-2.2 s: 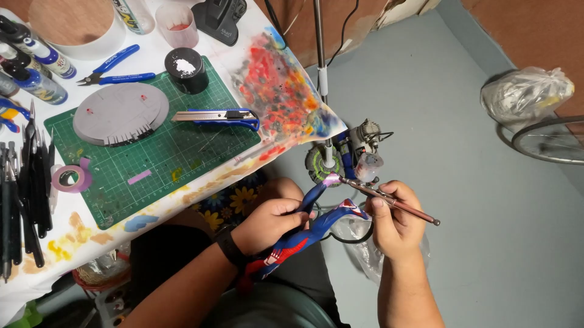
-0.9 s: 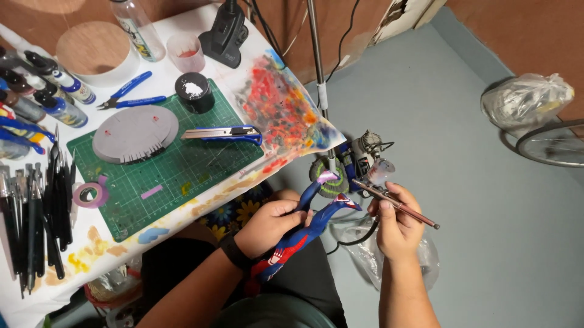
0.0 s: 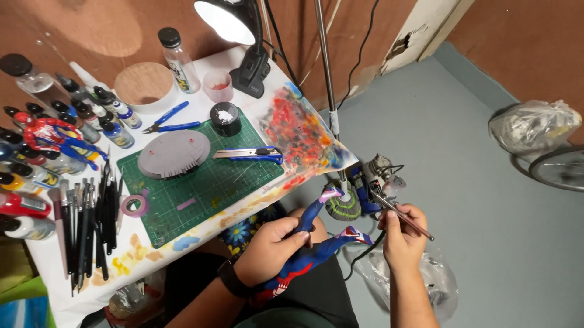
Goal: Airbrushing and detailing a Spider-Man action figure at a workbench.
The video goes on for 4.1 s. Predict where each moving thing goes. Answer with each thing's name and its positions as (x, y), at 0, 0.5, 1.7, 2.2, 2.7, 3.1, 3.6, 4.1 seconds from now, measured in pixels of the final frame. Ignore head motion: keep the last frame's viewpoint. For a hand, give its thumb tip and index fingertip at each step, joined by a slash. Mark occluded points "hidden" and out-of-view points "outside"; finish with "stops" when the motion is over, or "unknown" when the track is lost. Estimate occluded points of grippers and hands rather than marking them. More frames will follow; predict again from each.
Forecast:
large Spider-Man figure: (294, 265) (280, 272) (279, 281) (276, 281) (275, 279) (224, 290) (198, 307) (209, 304)
airbrush with red handle: (397, 211) (362, 231) (343, 239) (343, 238) (342, 238) (351, 211) (306, 136) (296, 137)
purple masking tape strip: (328, 194) (295, 185) (268, 184) (266, 181) (263, 176) (204, 182) (176, 207) (200, 210)
left hand: (306, 232)/(311, 244) (288, 233)/(301, 232) (279, 232)/(285, 248) (275, 228)/(282, 247) (270, 226)/(282, 222) (218, 239)/(212, 261) (185, 267)/(197, 251) (202, 264)/(214, 266)
right hand: (393, 213)/(400, 210) (357, 228)/(353, 223) (333, 239)/(338, 231) (332, 239)/(337, 232) (334, 238)/(337, 232) (358, 220)/(345, 204) (310, 142)/(302, 129) (308, 143)/(300, 125)

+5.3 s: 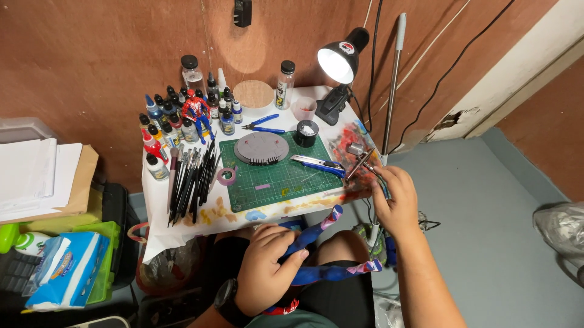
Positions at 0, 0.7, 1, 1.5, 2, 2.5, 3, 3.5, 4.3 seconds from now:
large Spider-Man figure: (285, 272) (290, 274) (287, 268) (289, 265) (291, 265) (293, 265) (295, 266) (296, 267) (315, 271)
purple masking tape strip: (330, 219) (313, 201) (302, 188) (303, 185) (304, 188) (307, 190) (308, 190) (310, 192) (352, 227)
left hand: (304, 249)/(301, 241) (297, 242)/(304, 240) (296, 232)/(303, 230) (298, 228)/(305, 222) (300, 231)/(307, 227) (301, 232)/(309, 231) (301, 233)/(308, 239) (300, 233)/(306, 246) (325, 251)/(320, 242)
right hand: (376, 182)/(376, 169) (356, 222)/(353, 212) (344, 275)/(341, 265) (342, 278)/(338, 270) (342, 278)/(338, 271) (342, 278)/(338, 271) (342, 279)/(339, 271) (342, 279)/(339, 271) (335, 277)/(339, 257)

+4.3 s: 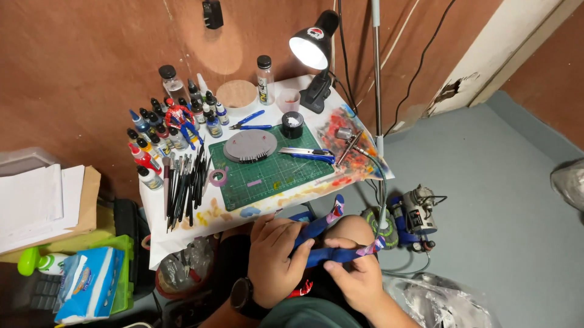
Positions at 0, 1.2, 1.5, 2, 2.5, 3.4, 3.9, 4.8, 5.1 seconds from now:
large Spider-Man figure: (306, 258) (331, 227) (339, 241) (314, 274) (318, 278) (303, 274) (291, 263) (240, 211) (242, 210)
purple masking tape strip: (335, 211) hidden hidden (375, 200) (366, 200) (345, 202) hidden hidden hidden
left hand: (310, 238)/(305, 229) (305, 270)/(310, 273) (267, 264)/(267, 263) (315, 245)/(335, 265) (328, 255)/(338, 259) (315, 250)/(323, 251) (314, 260)/(305, 245) (274, 199)/(283, 204) (279, 200)/(287, 200)
right hand: (329, 262)/(331, 242) (383, 243)/(373, 243) (387, 245)/(381, 224) (352, 242)/(338, 229) (343, 237)/(329, 229) (337, 228)/(324, 213) (375, 223)/(371, 218) (344, 208)/(345, 199) (335, 203)/(337, 193)

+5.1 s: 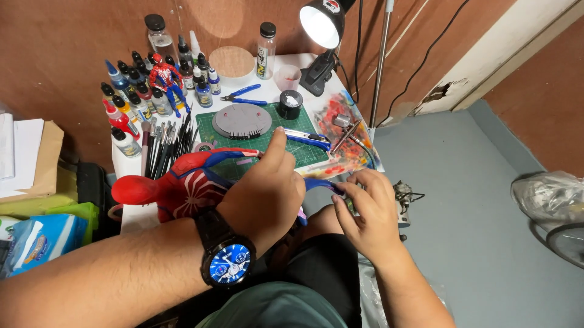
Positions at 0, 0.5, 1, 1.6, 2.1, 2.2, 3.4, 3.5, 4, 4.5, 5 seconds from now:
large Spider-Man figure: (235, 191) (233, 187) (236, 185) (229, 181) (231, 182) (231, 181) (227, 196) (229, 199) (243, 208) (244, 216) (239, 218)
purple masking tape strip: hidden hidden hidden hidden hidden hidden (301, 226) (306, 230) (311, 240) stops
purple masking tape strip: hidden hidden hidden hidden hidden hidden (323, 187) (323, 188) (324, 197) (326, 200) (320, 198)
left hand: (279, 184)/(286, 185) (279, 184)/(281, 185) (284, 185)/(285, 184) (269, 189)/(280, 175) (264, 190)/(281, 175) (263, 190)/(283, 174) (277, 200)/(266, 189) (278, 204)/(265, 193) (270, 210)/(265, 199) (275, 215)/(266, 204) (269, 214)/(264, 203)
right hand: (337, 193)/(341, 184) (330, 190)/(335, 186) (332, 186)/(335, 189) (335, 188)/(339, 182) (326, 180)/(330, 181) (327, 179)/(332, 180) (351, 183)/(347, 182) (361, 181)/(353, 180) (344, 196)/(339, 191) (341, 191)/(341, 194) (337, 191)/(336, 186)

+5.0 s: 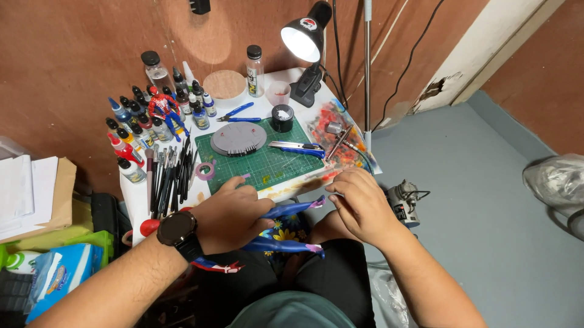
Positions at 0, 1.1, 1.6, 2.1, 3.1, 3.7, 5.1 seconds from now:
large Spider-Man figure: (241, 230) (252, 233) (259, 233) (260, 231) (248, 251) (252, 261) (265, 268)
purple masking tape strip: (313, 248) (315, 230) (317, 222) (304, 207) (342, 162) (345, 166) (345, 166)
purple masking tape strip: (317, 203) (314, 186) (313, 183) (303, 184) (284, 187) (291, 188) (307, 199)
left hand: (269, 223)/(264, 213) (272, 216)/(265, 209) (277, 214)/(266, 210) (275, 207)/(267, 203) (258, 231)/(251, 241) (263, 232)/(268, 242) (277, 242)/(291, 239)
right hand: (330, 194)/(328, 190) (320, 201)/(325, 200) (318, 201)/(323, 202) (319, 205)/(323, 208) (346, 163)/(355, 180) (358, 184)/(356, 186) (310, 213)/(311, 209)

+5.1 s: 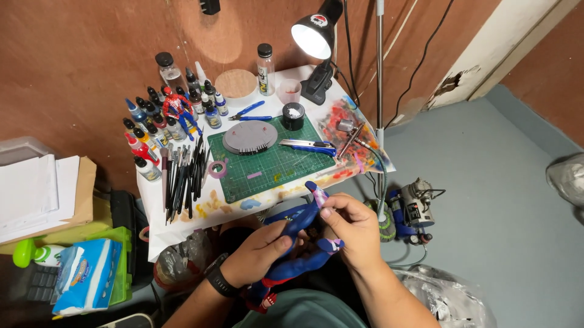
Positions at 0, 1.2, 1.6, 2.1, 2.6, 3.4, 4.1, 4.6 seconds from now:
purple masking tape strip: (319, 196) (325, 202) (322, 201) (344, 194) (376, 168) (360, 164) stops
left hand: (290, 239)/(304, 236) (291, 237)/(291, 244) (290, 231)/(285, 238) (284, 229)/(288, 233) (283, 228)/(296, 230) (284, 226)/(299, 231) (289, 235)/(301, 238) (288, 232)/(300, 235)
right hand: (323, 211)/(324, 206) (326, 211)/(327, 218) (327, 210)/(332, 215) (348, 203)/(349, 206) (380, 175)/(382, 184) (362, 163)/(365, 171) (367, 183)/(366, 194) (367, 187)/(366, 197)

